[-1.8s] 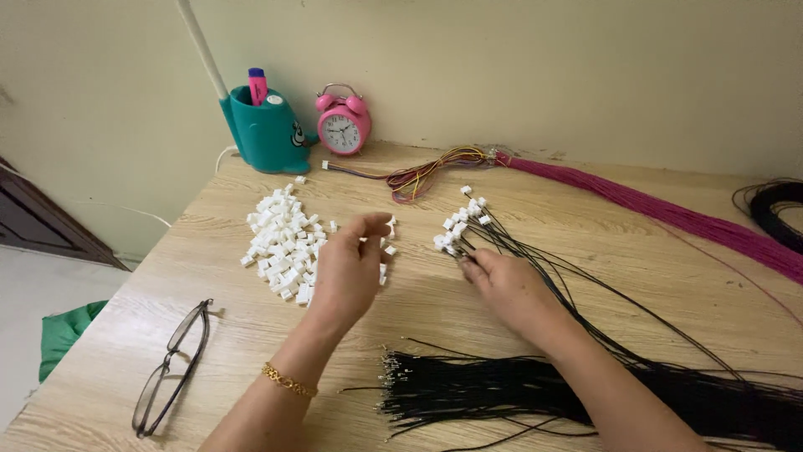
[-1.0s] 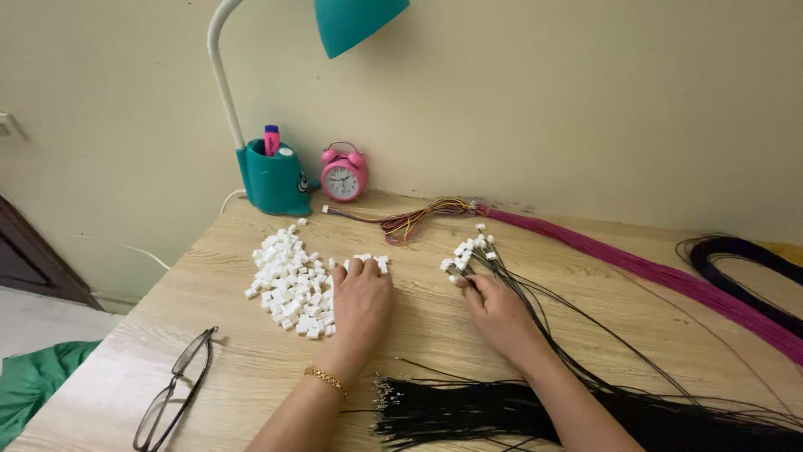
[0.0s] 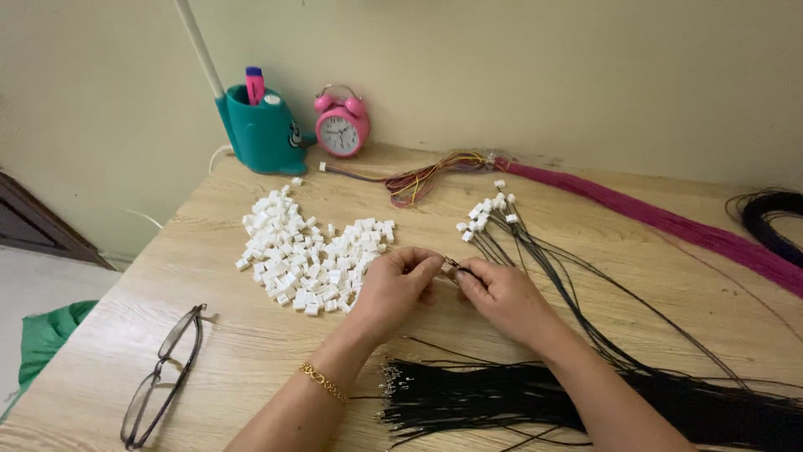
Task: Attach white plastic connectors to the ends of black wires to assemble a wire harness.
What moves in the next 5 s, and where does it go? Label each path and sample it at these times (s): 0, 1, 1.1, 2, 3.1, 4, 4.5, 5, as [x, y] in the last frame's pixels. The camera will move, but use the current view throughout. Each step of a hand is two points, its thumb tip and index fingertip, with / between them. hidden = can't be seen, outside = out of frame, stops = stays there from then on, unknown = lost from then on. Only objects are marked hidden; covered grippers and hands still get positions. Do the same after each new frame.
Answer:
small bunch of black wires: [462, 269] [481, 261] [481, 262] [481, 264] [474, 264] [466, 264] stops

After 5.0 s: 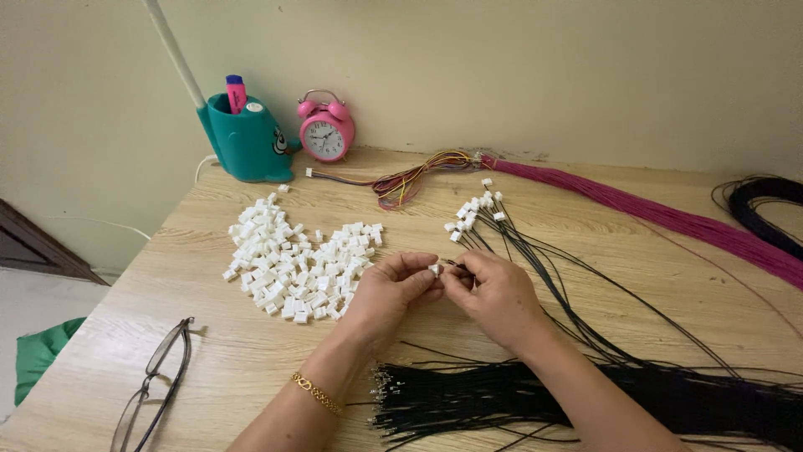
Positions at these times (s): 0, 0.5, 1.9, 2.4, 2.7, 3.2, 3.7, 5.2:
small bunch of black wires: [457, 266] [443, 271] [462, 259] [456, 268] [470, 265] [468, 271] stops
left hand: [433, 274]/[435, 259] [423, 276]/[427, 259] [380, 227]/[377, 225] [443, 272]/[445, 269] [440, 274]/[446, 274] [423, 273]/[429, 259] [425, 276]/[429, 260] [429, 283]/[435, 259]
right hand: [444, 278]/[454, 281] [436, 268]/[430, 268] [462, 264]/[453, 258] [457, 270]/[450, 272] [452, 272]/[449, 268] [452, 274]/[447, 269] [452, 277]/[452, 277] [448, 283]/[454, 282]

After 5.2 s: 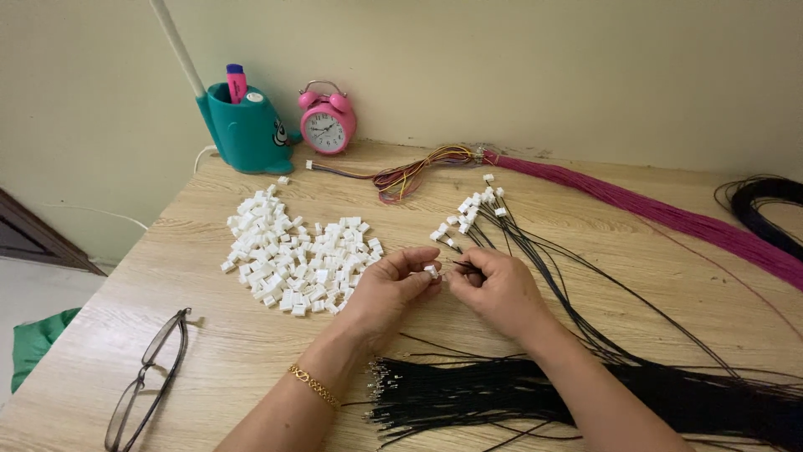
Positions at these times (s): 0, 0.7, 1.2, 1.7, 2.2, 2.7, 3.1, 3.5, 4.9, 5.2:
small bunch of black wires: [467, 266] [460, 272] [448, 264] [451, 270] [452, 274] [452, 277] [464, 271] [460, 275] [467, 272] [467, 273]
left hand: [429, 278]/[435, 254] [435, 274]/[436, 256] [430, 275]/[431, 258] [439, 274]/[439, 262] [447, 273]/[446, 271] [450, 276]/[446, 274] [435, 278]/[435, 278] [366, 235]/[370, 226] [387, 261]/[378, 251] [386, 261]/[376, 248]
right hand: [449, 279]/[455, 278] [442, 279]/[445, 275] [441, 272]/[437, 269] [446, 277]/[436, 276] [450, 282]/[435, 275] [455, 286]/[438, 275] [452, 278]/[444, 282] [450, 284]/[447, 282] [452, 279]/[445, 275] [449, 280]/[443, 276]

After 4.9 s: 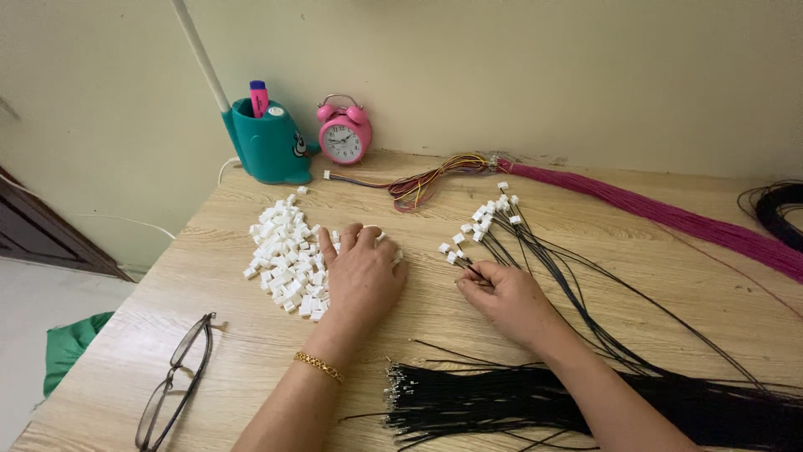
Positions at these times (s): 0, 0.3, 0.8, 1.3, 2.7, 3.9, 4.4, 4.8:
small bunch of black wires: [481, 277] [480, 278] [481, 279] [490, 264] [476, 274] [473, 267] [487, 259] [484, 248]
left hand: [401, 267]/[393, 256] [401, 266]/[391, 254] [394, 263]/[389, 251] [445, 271]/[436, 250] [437, 274]/[444, 261] [458, 274]/[457, 262] [406, 239]/[419, 223] [394, 230]/[391, 221]
right hand: [465, 284]/[458, 280] [462, 285]/[457, 281] [462, 283]/[458, 281] [476, 266]/[471, 263] [460, 279]/[461, 283] [472, 252]/[463, 252] [474, 257]/[477, 267] [480, 250]/[482, 251]

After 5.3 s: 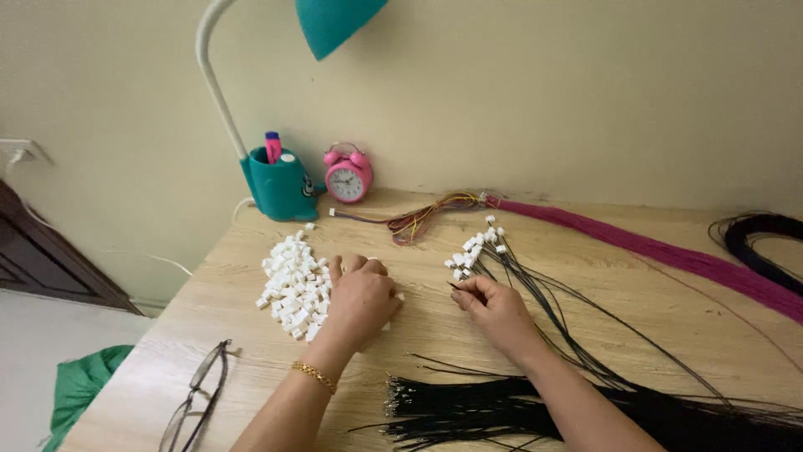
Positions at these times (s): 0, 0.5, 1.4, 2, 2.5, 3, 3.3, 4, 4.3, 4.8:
small bunch of black wires: [464, 291] [482, 280] [474, 297] [481, 292] [482, 294] [476, 297] [476, 297] [473, 297] [471, 298] [458, 293]
white plastic connector: hidden [429, 292] [435, 288] [439, 286] [443, 290] stops
left hand: [396, 304]/[392, 294] [435, 299]/[422, 273] [451, 295]/[449, 294] [435, 289]/[442, 274] [438, 290]/[446, 278] stops

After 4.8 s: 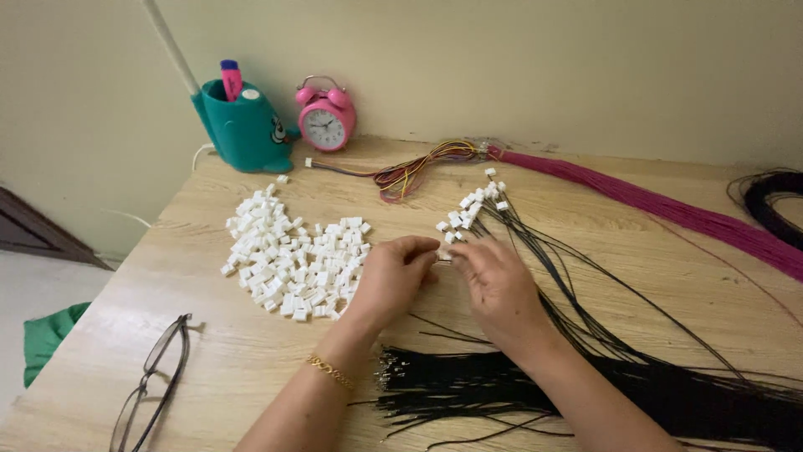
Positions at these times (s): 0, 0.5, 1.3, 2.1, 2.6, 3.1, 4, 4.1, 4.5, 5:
small bunch of black wires: [457, 260] [464, 256] [455, 263] [469, 259] [471, 269] [471, 270] [469, 273] [469, 274] [466, 275] [471, 271]
left hand: [438, 260]/[442, 247] [373, 251]/[374, 240] [392, 270]/[397, 252] [424, 260]/[423, 243] [427, 242]/[434, 243] [427, 239]/[430, 253] [436, 242]/[433, 257] [437, 243]/[434, 256] [436, 245]/[436, 255] [433, 243]/[438, 248]
right hand: [455, 254]/[446, 246] [461, 265]/[455, 261] [451, 267]/[445, 263] [456, 262]/[454, 261] [456, 269]/[452, 269] [457, 268]/[455, 271] [456, 270]/[458, 271] [456, 272]/[458, 275] [450, 272]/[451, 277] [455, 267]/[458, 269]

